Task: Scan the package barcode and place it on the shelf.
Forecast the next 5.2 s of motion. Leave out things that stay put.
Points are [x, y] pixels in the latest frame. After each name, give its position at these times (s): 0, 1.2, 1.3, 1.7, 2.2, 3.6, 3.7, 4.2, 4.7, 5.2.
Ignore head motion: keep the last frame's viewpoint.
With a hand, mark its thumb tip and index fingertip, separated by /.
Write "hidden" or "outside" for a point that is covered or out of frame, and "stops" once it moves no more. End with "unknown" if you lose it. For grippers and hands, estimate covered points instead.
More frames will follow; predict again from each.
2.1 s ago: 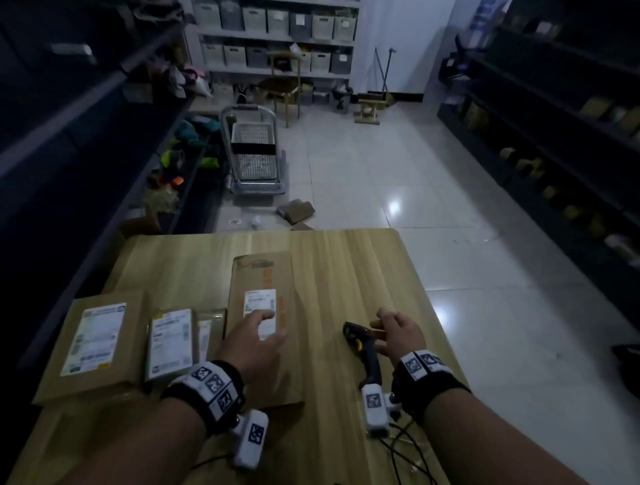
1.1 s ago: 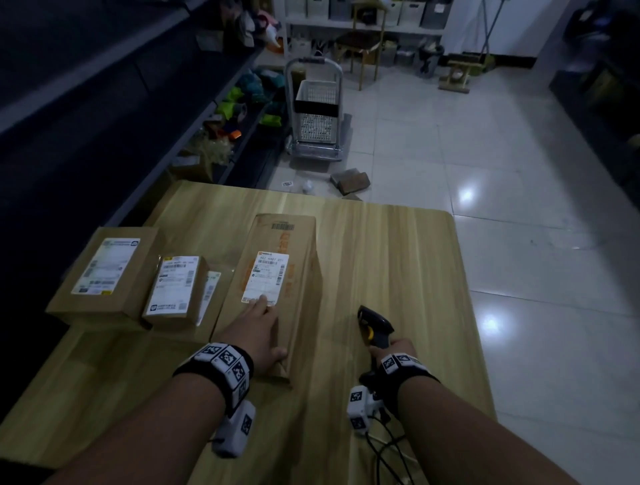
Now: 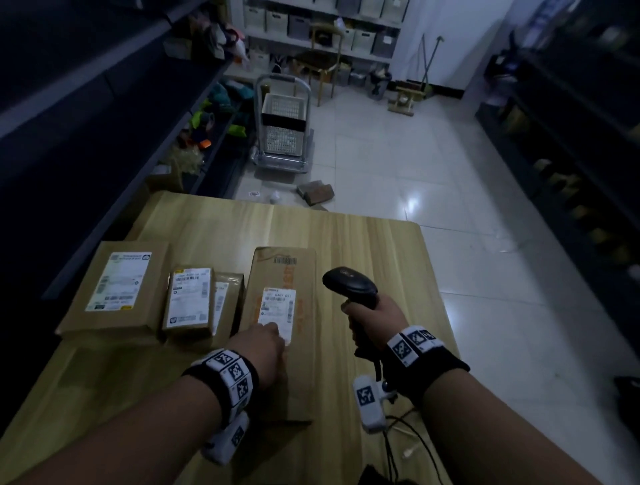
black handheld barcode scanner: [358, 303] [325, 288] [319, 284] [314, 305] [311, 309] [336, 324] [342, 326] [371, 349] [372, 347] [376, 338]
left hand: [284, 370]/[276, 350] [250, 374]/[259, 308] [251, 373]/[260, 309] [250, 374]/[258, 308] [251, 375]/[258, 312] [255, 374]/[239, 357] [259, 375]/[242, 359] [259, 364]/[239, 365] [260, 366]/[241, 367] [263, 369]/[255, 363]
right hand: [345, 309]/[348, 314] [323, 304]/[332, 298] [320, 299]/[326, 292] [320, 321]/[323, 311] [320, 322]/[321, 313] [317, 331]/[321, 331] [324, 331]/[327, 338] [355, 352]/[366, 359] [364, 346]/[377, 363] [326, 330]/[323, 341]

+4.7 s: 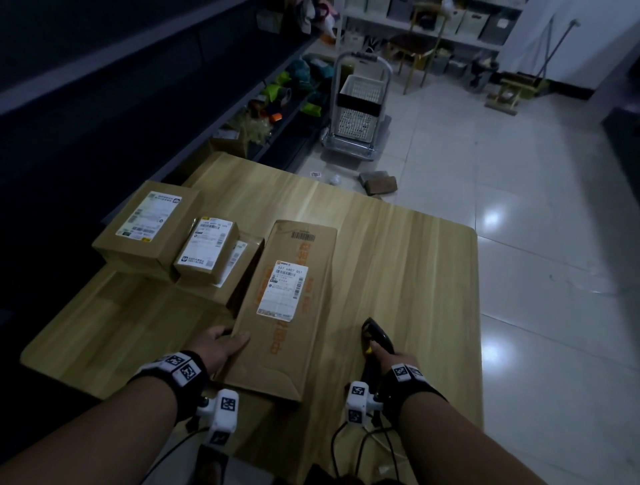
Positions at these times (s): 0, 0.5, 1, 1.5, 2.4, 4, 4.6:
long cardboard box with orange print: [284, 304] [286, 305] [304, 271] [140, 235] outside outside outside
left hand: [249, 327]/[237, 324] [252, 331]/[249, 324] [282, 321]/[277, 305] [108, 274]/[116, 265] outside outside outside
right hand: [368, 343]/[380, 365] [325, 312]/[322, 323] [353, 277]/[350, 272] [247, 226]/[236, 215] outside outside [127, 236]/[119, 241]

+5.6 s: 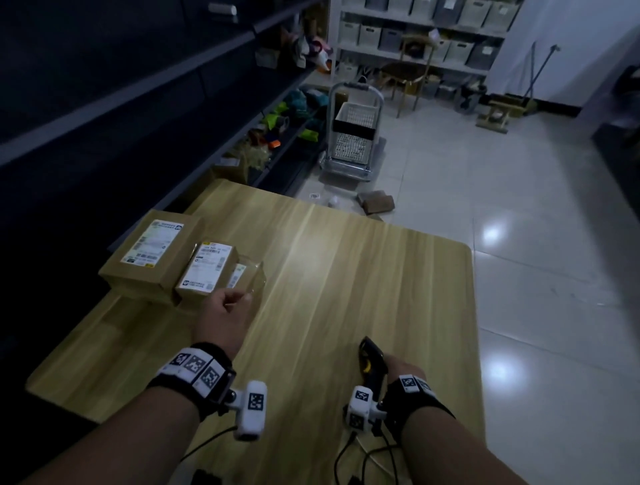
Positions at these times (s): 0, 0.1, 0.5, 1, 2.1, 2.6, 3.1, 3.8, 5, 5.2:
black handheld barcode scanner: [372, 365] [370, 361] [367, 364] [366, 364] [375, 336] [358, 331] [332, 329] [330, 327] [381, 350] [384, 352]
small narrow labeled box: [208, 270] [208, 270] [208, 267] [214, 267] [291, 319] [301, 341] stops
left hand: [249, 294]/[245, 296] [243, 288]/[232, 284] [232, 290]/[206, 273] [226, 291]/[208, 280] [305, 347]/[274, 313] [300, 355]/[283, 345] [300, 358]/[284, 358] stops
right hand: [384, 358]/[386, 368] [373, 362]/[379, 374] [359, 378]/[377, 387] [354, 374]/[369, 391] [363, 347]/[365, 349] [351, 344]/[351, 347] [327, 342]/[327, 345] [327, 341]/[325, 349] [368, 354]/[380, 364] [375, 358]/[388, 373]

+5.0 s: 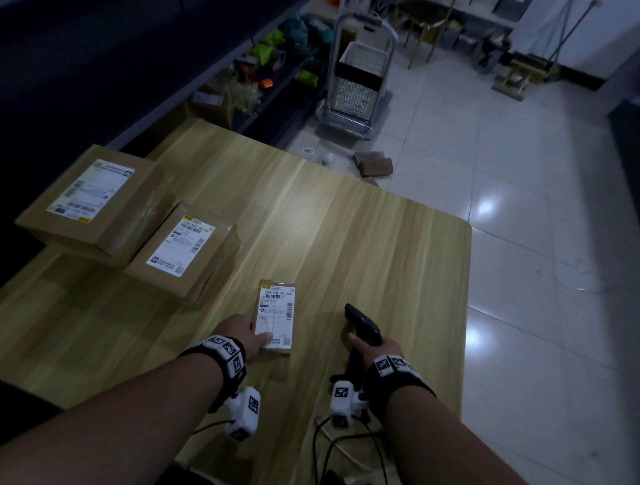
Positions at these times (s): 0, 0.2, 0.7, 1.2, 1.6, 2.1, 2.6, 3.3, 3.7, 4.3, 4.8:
small narrow labeled box: [275, 316] [275, 316] [275, 315] [279, 307] [207, 263] outside outside outside outside outside outside
left hand: [270, 334]/[256, 333] [270, 335]/[256, 334] [268, 327]/[252, 324] [269, 325]/[261, 316] [201, 290]/[192, 280] outside outside outside outside outside outside
right hand: [347, 336]/[359, 346] [354, 340]/[367, 356] [331, 300]/[334, 313] [301, 305]/[294, 319] [251, 264]/[241, 267] outside outside outside outside outside outside

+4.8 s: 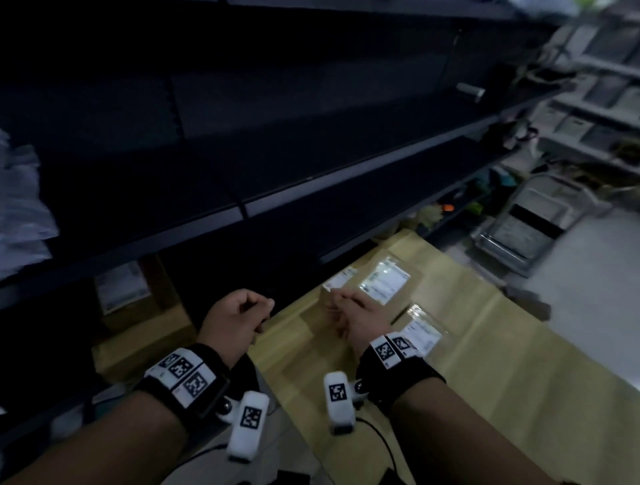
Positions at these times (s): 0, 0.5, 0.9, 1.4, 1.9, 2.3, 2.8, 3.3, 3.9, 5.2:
medium taped cardboard box: [420, 335] [420, 335] [420, 335] [420, 335] [419, 341] [421, 346] [474, 399] [497, 444] [491, 441] [505, 443]
left hand: [270, 300]/[269, 313] [435, 365]/[429, 374] [478, 384]/[470, 393] [447, 346]/[438, 340] [439, 339]/[421, 328] [435, 335]/[422, 327] [482, 376]/[468, 370] [484, 440]/[468, 407] [480, 439]/[463, 416] [505, 463]/[476, 422]
right hand: [337, 297]/[332, 295] [513, 383]/[504, 375] [569, 425]/[561, 413] [527, 391]/[521, 383] [463, 374]/[461, 373] [450, 369]/[450, 369] [505, 428]/[505, 424] outside outside [590, 484]/outside

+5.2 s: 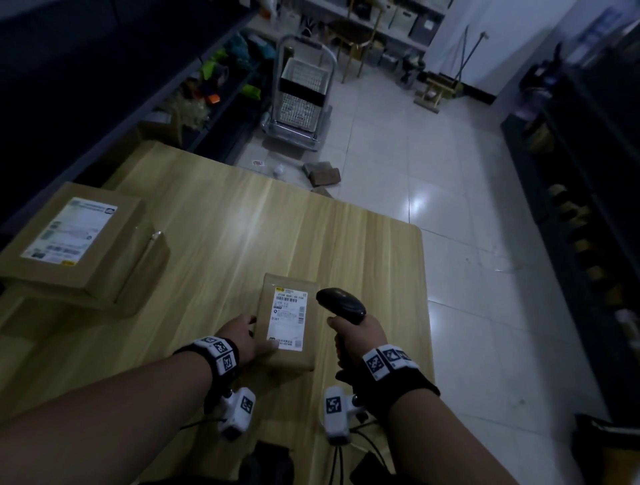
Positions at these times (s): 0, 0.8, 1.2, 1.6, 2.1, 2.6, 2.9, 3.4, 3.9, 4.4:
black handheld barcode scanner: [344, 313] [323, 324] [324, 325] [328, 324] [345, 326] [357, 347] [355, 346] [355, 350] [352, 344] [357, 341]
left hand: [279, 344]/[257, 320] [279, 344]/[262, 323] [280, 342]/[253, 318] [277, 344]/[260, 325] [279, 344]/[259, 323] [279, 342]/[258, 320] [279, 343]/[258, 321] [278, 344]/[260, 325] [278, 343]/[255, 319] [263, 338]/[259, 324]
right hand: [331, 322]/[333, 334] [313, 339]/[311, 344] [314, 341]/[312, 346] [318, 340]/[317, 345] [332, 338]/[329, 349] [341, 348]/[348, 357] [342, 347]/[350, 354] [346, 356]/[354, 366] [352, 336]/[353, 347] [310, 318]/[307, 337]

